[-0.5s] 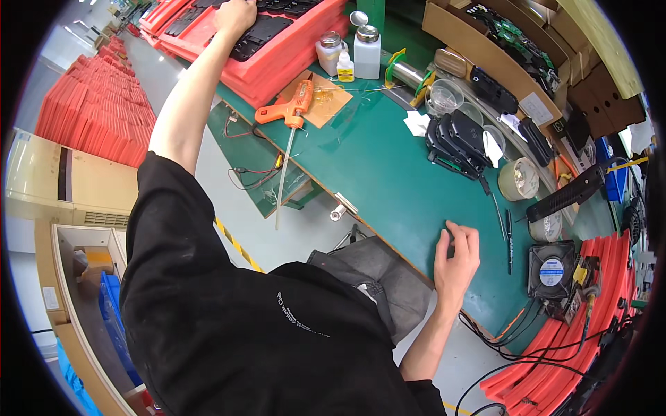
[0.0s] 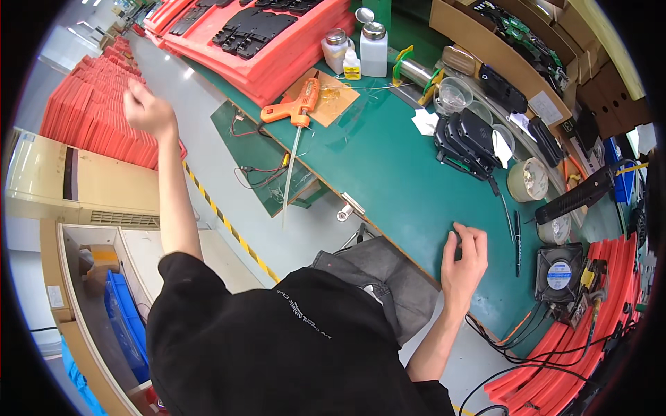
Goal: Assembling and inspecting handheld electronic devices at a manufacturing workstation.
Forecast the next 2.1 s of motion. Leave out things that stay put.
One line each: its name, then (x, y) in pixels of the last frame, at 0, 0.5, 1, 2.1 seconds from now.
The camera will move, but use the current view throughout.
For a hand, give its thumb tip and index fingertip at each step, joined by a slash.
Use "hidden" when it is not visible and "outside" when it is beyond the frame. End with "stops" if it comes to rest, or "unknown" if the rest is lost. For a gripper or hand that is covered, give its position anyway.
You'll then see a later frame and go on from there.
red and black test lead with yellow connector: (286, 160) (283, 158) (272, 160) hidden
left hand: (140, 78)/(151, 90) (287, 162)/(275, 156) (278, 156)/(277, 163) (295, 171)/(289, 167)

